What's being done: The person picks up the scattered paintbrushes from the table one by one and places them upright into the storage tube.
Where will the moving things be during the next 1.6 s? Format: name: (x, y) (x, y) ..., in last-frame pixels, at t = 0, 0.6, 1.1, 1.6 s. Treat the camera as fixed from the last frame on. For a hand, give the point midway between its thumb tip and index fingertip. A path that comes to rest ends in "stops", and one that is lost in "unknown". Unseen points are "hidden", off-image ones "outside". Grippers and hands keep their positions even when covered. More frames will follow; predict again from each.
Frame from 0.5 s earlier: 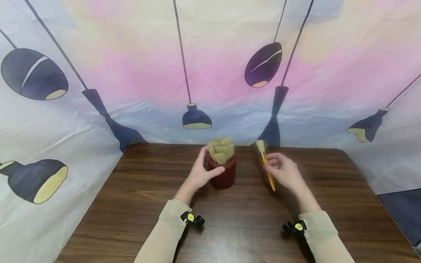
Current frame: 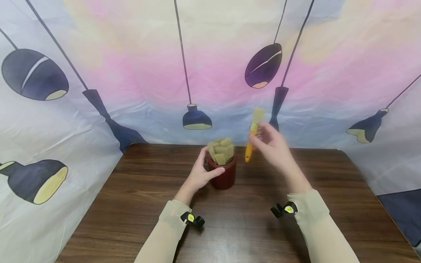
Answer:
paintbrush with yellow handle: (253, 135) (232, 147) (229, 154) hidden
right hand: (246, 134) (229, 146) (223, 138) (225, 147)

